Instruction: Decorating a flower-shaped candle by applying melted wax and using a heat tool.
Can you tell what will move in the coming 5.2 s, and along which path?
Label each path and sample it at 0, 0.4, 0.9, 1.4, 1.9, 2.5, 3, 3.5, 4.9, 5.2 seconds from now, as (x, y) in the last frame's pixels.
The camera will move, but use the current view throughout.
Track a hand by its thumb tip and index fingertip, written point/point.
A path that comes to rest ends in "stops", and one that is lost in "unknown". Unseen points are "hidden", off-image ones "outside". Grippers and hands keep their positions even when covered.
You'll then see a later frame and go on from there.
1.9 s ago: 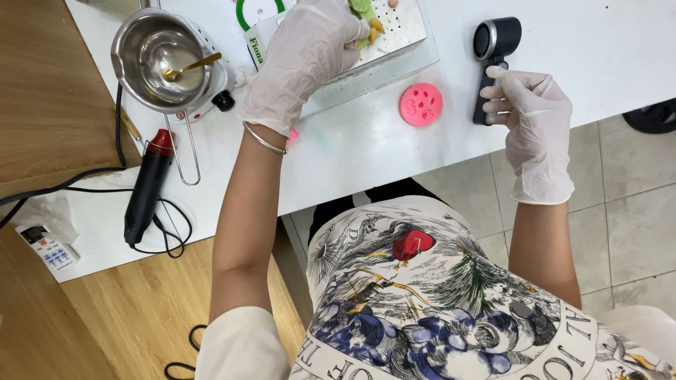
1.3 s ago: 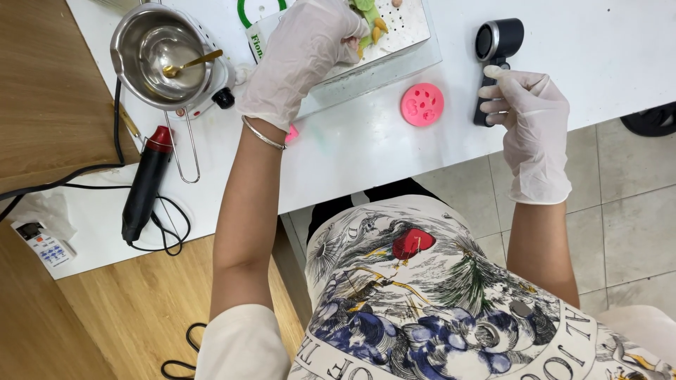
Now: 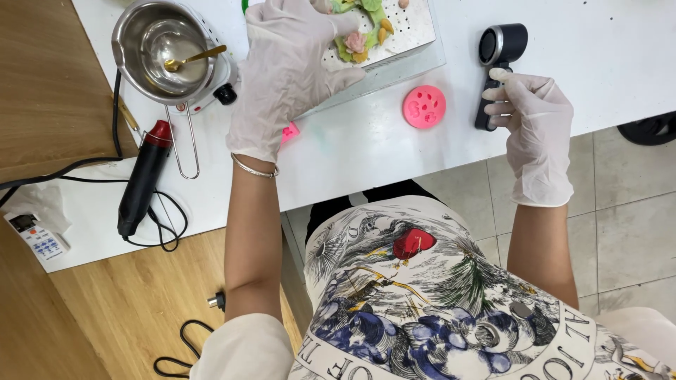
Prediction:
left hand: (363, 79)/(354, 21) (360, 84)/(352, 47) (358, 65)/(360, 29) (352, 56)/(360, 40) (348, 58)/(356, 37) (353, 68)/(357, 32) (330, 39)/(318, 37) (336, 48)/(323, 36) (336, 108)/(321, 87) (323, 55)/(306, 39)
right hand: (512, 77)/(505, 77) (509, 76)/(502, 77) (409, 86)/(404, 81) (354, 59)/(352, 80) (348, 58)/(346, 78) (388, 73)/(376, 88) (479, 46)/(454, 59) (438, 38)/(441, 22) (477, 24)/outside (538, 55)/(530, 49)

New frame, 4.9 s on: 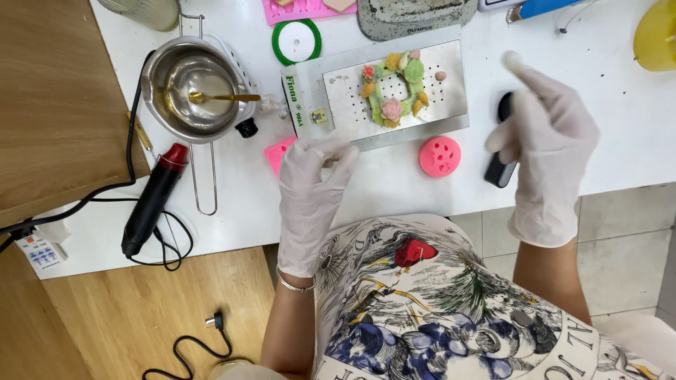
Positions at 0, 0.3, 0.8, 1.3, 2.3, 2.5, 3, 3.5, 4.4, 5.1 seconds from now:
black handheld mini fan: (504, 142) (504, 142) (504, 142) (504, 142) (504, 142) (505, 135) (531, 169) (441, 152) (427, 71) (423, 75)
left hand: (360, 155)/(349, 136) (352, 104)/(336, 87) (366, 74)/(356, 76) (364, 86)/(350, 82) (357, 122)/(374, 97) (353, 126)/(376, 99) (317, 199)/(318, 182) (253, 202)/(249, 184) (396, 157)/(371, 118) (396, 161)/(369, 129)
right hand: (502, 98)/(499, 72) (549, 124)/(541, 115) (530, 150)/(519, 143) (528, 156)/(519, 146) (521, 148)/(527, 133) (479, 141)/(517, 126) (493, 167)/(526, 154) (418, 146)/(448, 129) (448, 96)/(435, 44) (456, 97)/(414, 55)

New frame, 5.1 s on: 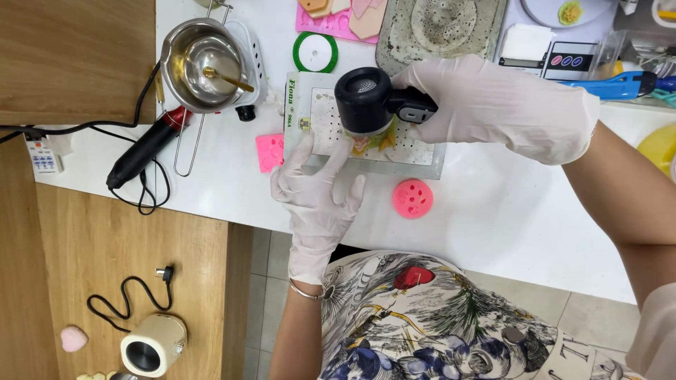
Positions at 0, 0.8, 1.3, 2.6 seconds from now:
black handheld mini fan: (389, 102) (401, 80) (366, 185) (344, 142)
left hand: (364, 178)/(344, 142) (349, 182)/(322, 145) (366, 218)/(388, 186) (367, 160)/(350, 145)
right hand: (427, 131)/(399, 83) (427, 120)/(419, 65) (365, 213)/(394, 173) (411, 136)/(406, 107)

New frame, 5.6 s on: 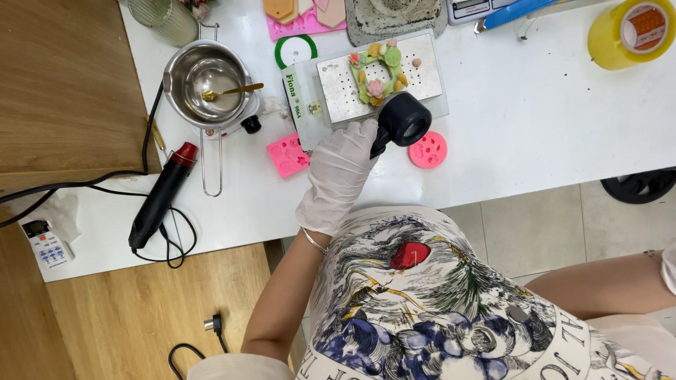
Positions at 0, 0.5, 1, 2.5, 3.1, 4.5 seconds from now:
black handheld mini fan: (390, 129) (389, 128) (344, 126) (334, 119) (338, 118) (355, 71)
left hand: (377, 143)/(367, 135) (378, 141)/(368, 133) (368, 143)/(346, 125) (357, 130)/(342, 129) (361, 132)/(347, 130) (374, 97)/(353, 87)

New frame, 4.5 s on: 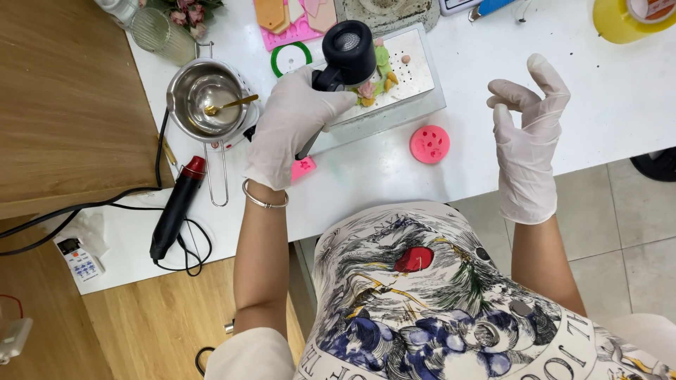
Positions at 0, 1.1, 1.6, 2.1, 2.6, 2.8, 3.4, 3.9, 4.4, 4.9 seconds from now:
black handheld mini fan: (332, 74) (347, 69) (352, 68) (351, 67) (322, 66) (314, 61) (328, 52) (325, 51) (325, 50) (319, 56)
left hand: (351, 98)/(333, 89) (370, 92)/(336, 89) (370, 94)/(340, 89) (372, 91)/(349, 83) (340, 94)/(316, 94) (332, 85)/(314, 84) (342, 79)/(326, 72) (340, 79)/(323, 72) (340, 78)/(322, 76) (337, 85)/(317, 80)
right hand: (498, 107)/(535, 69) (499, 111)/(536, 72) (497, 112)/(535, 70) (448, 68)/(456, 41) (397, 68)/(406, 49) (397, 66)/(406, 49) (398, 62)/(405, 46) (399, 65)/(406, 49) (470, 26)/(464, 14) (403, 62)/(406, 47)

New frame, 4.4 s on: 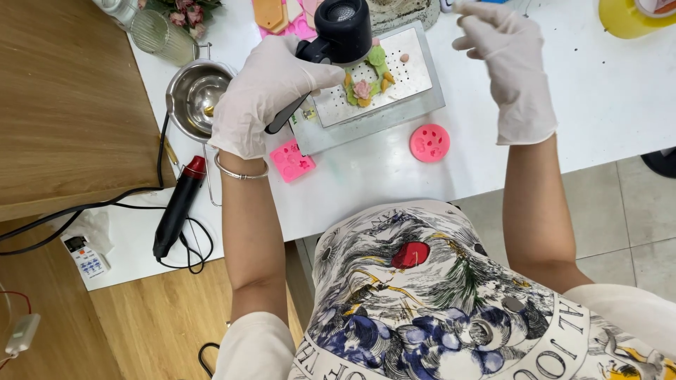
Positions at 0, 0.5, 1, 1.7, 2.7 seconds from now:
black handheld mini fan: (320, 50) (315, 55) (313, 59) (311, 61) (307, 61)
small pink wax bud: (405, 57) (401, 54) (371, 72) (368, 70) hidden
left hand: (335, 77)/(318, 75) (332, 84)/(313, 80) (326, 86)/(312, 85) (325, 87)/(309, 83) (325, 85)/(304, 86)
right hand: (466, 23)/(460, 11) (401, 60)/(404, 46) (384, 80)/(375, 68) (378, 67)/(387, 60) (373, 72)/(365, 65)

